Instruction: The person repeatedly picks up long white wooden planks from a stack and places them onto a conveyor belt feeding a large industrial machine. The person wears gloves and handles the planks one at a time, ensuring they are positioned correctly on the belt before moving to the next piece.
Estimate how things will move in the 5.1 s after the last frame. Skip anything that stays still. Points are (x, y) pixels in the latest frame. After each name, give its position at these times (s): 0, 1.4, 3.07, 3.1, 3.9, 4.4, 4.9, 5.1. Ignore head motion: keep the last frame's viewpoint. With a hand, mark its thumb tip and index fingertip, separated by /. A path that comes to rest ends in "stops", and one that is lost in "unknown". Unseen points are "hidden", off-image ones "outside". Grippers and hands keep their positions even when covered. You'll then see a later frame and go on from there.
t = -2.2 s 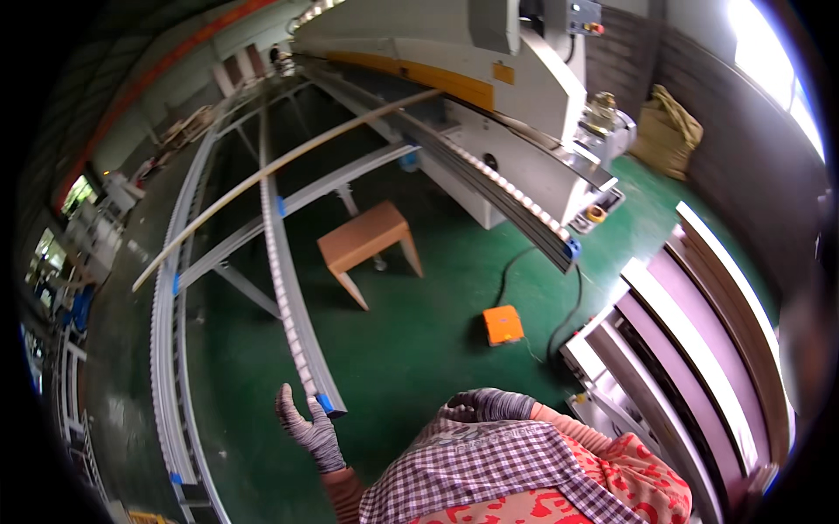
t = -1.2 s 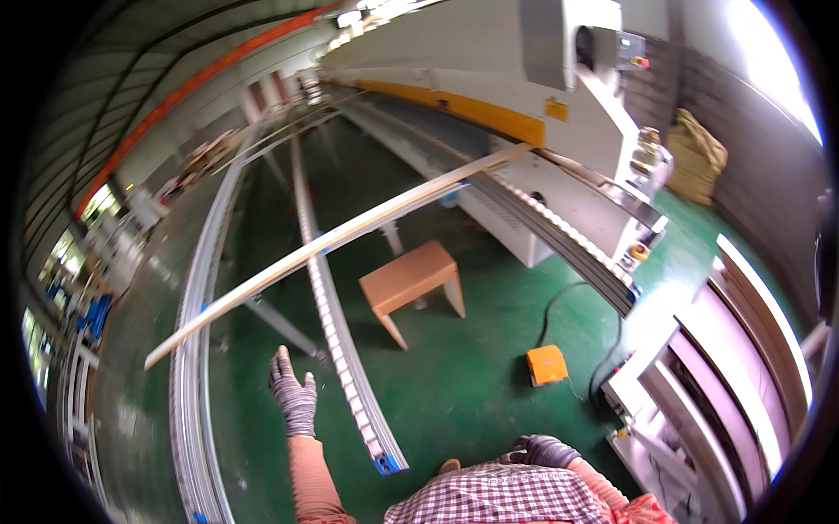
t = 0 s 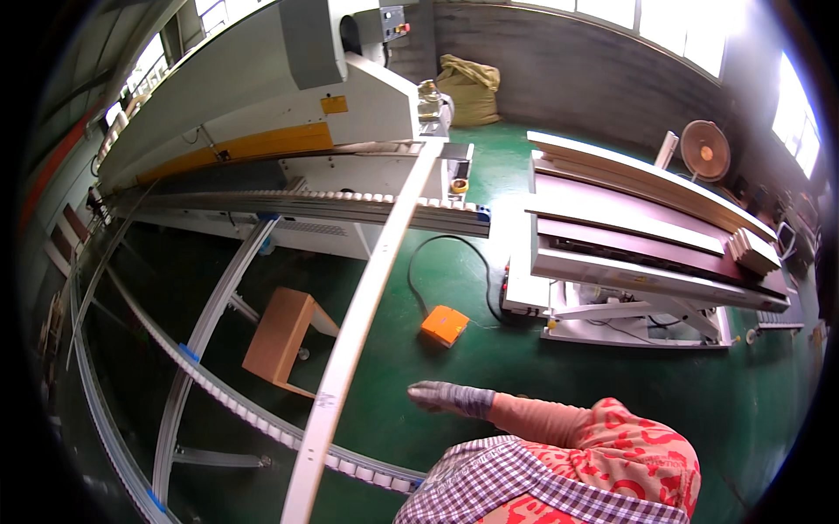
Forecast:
long white plank: (334, 386) (697, 205) (630, 160) (629, 160) (656, 231) stops
left hand: outside (387, 288)/(376, 239) (558, 174)/(552, 156) (560, 176)/(554, 159) (468, 309)/(457, 289) (416, 392)/(398, 379) outside outside
right hand: (410, 390)/(408, 393) (668, 216)/(656, 207) (668, 288)/(659, 289) (667, 293)/(657, 295) (603, 268)/(592, 272) (582, 307)/(567, 310) (553, 414)/(557, 416) (541, 432)/(553, 436)

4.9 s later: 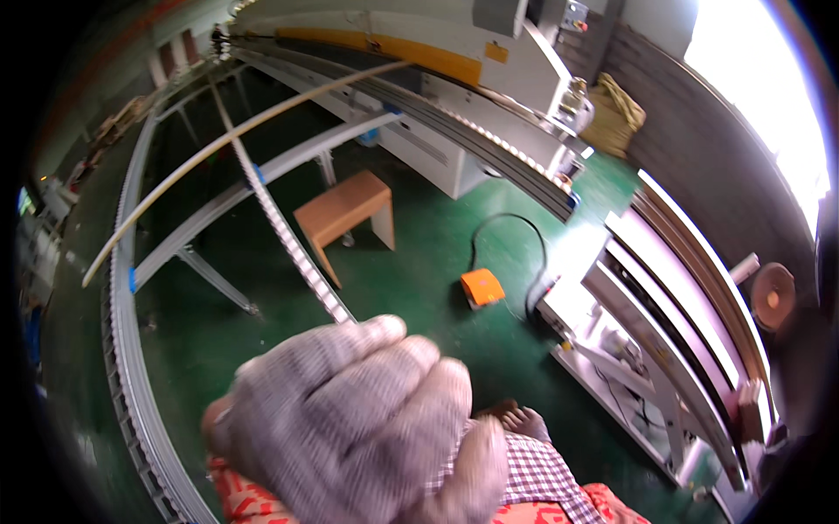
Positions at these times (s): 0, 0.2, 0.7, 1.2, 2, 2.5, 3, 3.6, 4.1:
long white plank: (229, 135) (229, 135) (229, 135) (229, 135) (299, 215) (354, 292) (396, 245) (594, 256) (663, 297)
left hand: (455, 420)/(453, 417) (374, 497)/(360, 494) (165, 469)/(121, 458) (216, 283)/(192, 247) (223, 288)/(206, 260) (194, 442)/(169, 417) (215, 374)/(196, 325) (349, 235)/(351, 184) (451, 149)/(461, 122)
right hand: (522, 408)/(525, 412) (503, 416)/(511, 425) (507, 407)/(501, 413) (500, 428)/(496, 430) (502, 473)/(504, 474) (413, 314)/(390, 312) (499, 277)/(476, 226) (699, 284)/(692, 270) (707, 287)/(703, 282)

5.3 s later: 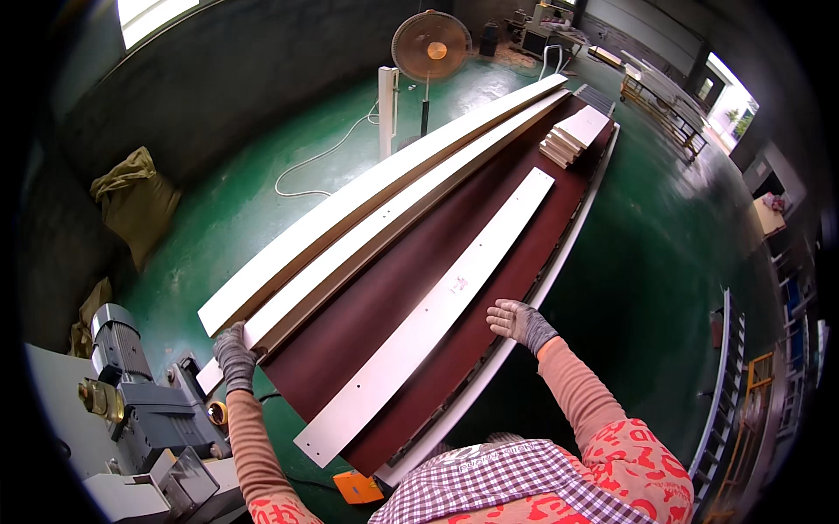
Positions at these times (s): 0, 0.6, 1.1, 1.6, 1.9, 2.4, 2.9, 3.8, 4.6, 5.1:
long white plank: (387, 216) (407, 187) (432, 180) (432, 182) (411, 201) (352, 233) (430, 175) stops
left hand: (262, 353)/(237, 326) (244, 357)/(203, 348) (229, 384)/(192, 367) (217, 391)/(184, 373) (222, 392)/(189, 374) (260, 343)/(222, 335) outside unknown
right hand: (503, 303)/(497, 303) (504, 227)/(498, 221) (463, 152)/(484, 152) (467, 144)/(487, 146) (472, 144)/(485, 145) (517, 228)/(513, 219) (462, 337)/(431, 335) outside outside unknown

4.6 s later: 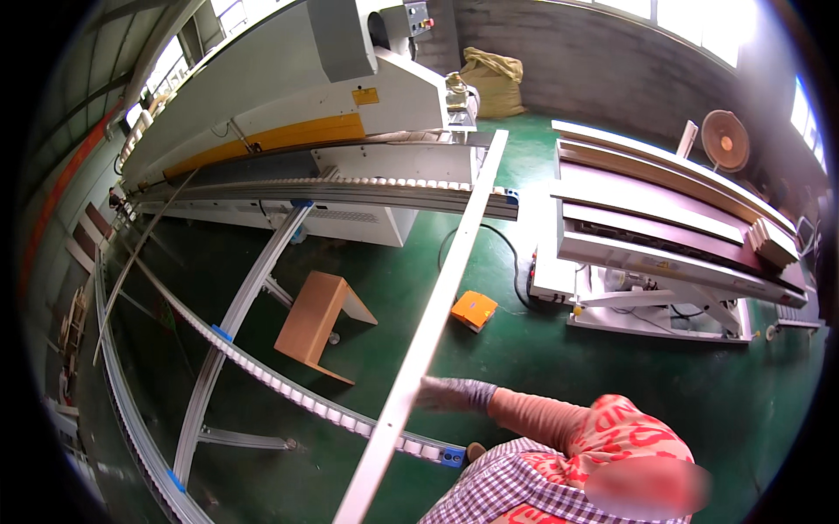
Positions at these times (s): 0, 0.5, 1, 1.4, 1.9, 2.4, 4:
long white plank: (406, 386) (560, 268) (679, 197) (697, 185) (682, 162) (666, 153) (676, 170)
left hand: outside (322, 518)/(285, 507) (409, 330)/(377, 298) (444, 236)/(425, 199) (456, 161)/(446, 140) (546, 153)/(543, 136) (466, 361)/(449, 353)
right hand: (425, 379)/(410, 391) (561, 288)/(501, 236) (677, 196)/(661, 183) (689, 194)/(683, 192) (688, 182)/(683, 183) (691, 231)/(684, 234) (594, 330)/(588, 334)

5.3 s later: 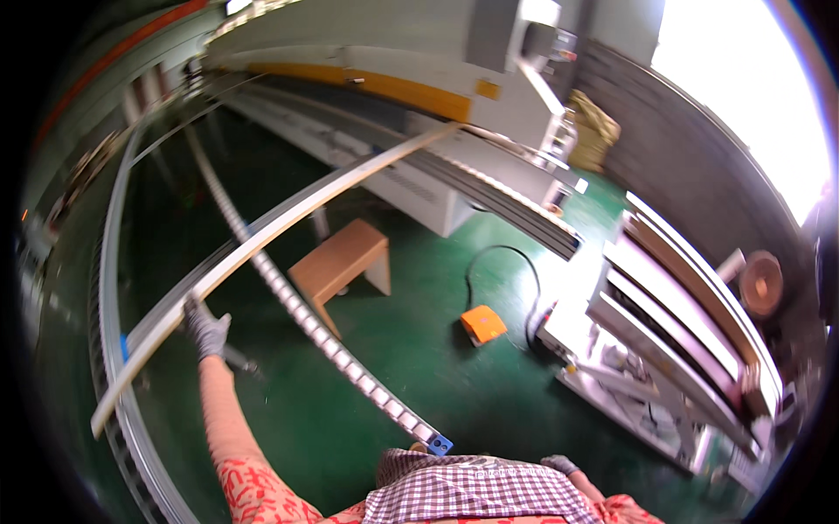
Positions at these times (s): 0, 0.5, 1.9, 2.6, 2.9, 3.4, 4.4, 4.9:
long white plank: (256, 242) (292, 268) (723, 331) (727, 311) (717, 292) (706, 273) stops
left hand: (228, 317)/(194, 285) (225, 362)/(197, 322) (390, 432)/(361, 379) (592, 263)/(584, 243) (596, 216)/(589, 201) (583, 184)/(573, 178) (624, 235)/(621, 219) (597, 276)/(591, 248)
right hand: (539, 474)/(542, 472) (530, 464)/(528, 469) (666, 329)/(658, 290) (711, 312)/(706, 305) (708, 300)/(705, 295) (706, 302)/(703, 303) (681, 342)/(677, 345) (671, 316)/(675, 315)

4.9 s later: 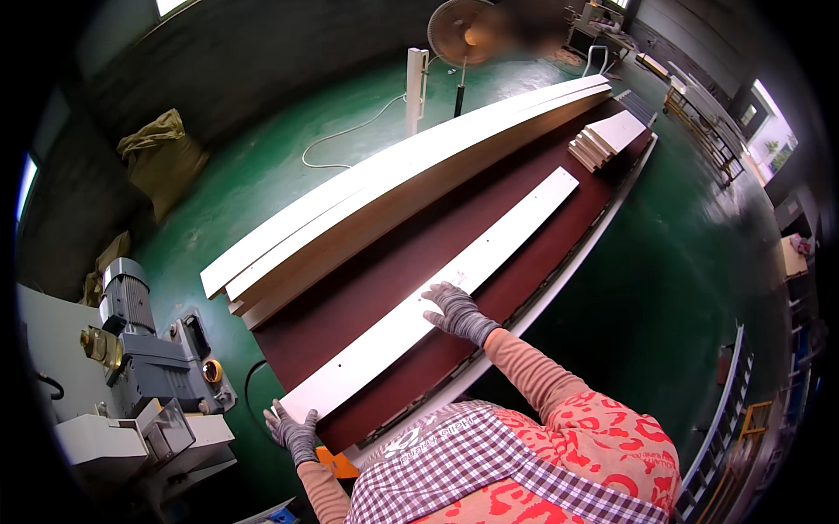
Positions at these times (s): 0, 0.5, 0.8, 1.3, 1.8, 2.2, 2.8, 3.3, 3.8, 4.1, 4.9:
medium white plank with holes: (439, 295) (454, 289) (479, 281) (439, 316) (412, 328) (391, 347) (413, 335) (425, 326) (399, 335) (383, 319) (410, 236)
short white plank: hidden hidden hidden hidden hidden hidden outside outside outside outside (400, 283)
left hand: (315, 416)/(273, 402) (306, 423)/(288, 422) (322, 416)/(293, 420) (345, 410)/(311, 418) outside outside outside outside outside outside (358, 379)/(332, 355)
right hand: (426, 315)/(426, 292) (440, 303)/(438, 275) (460, 293)/(458, 265) (469, 283)/(465, 259) (414, 304)/(409, 279) (375, 334)/(371, 308) (407, 374)/(411, 343) (410, 364)/(404, 323) (423, 349)/(391, 308) (386, 339)/(361, 307) (399, 258)/(398, 243)

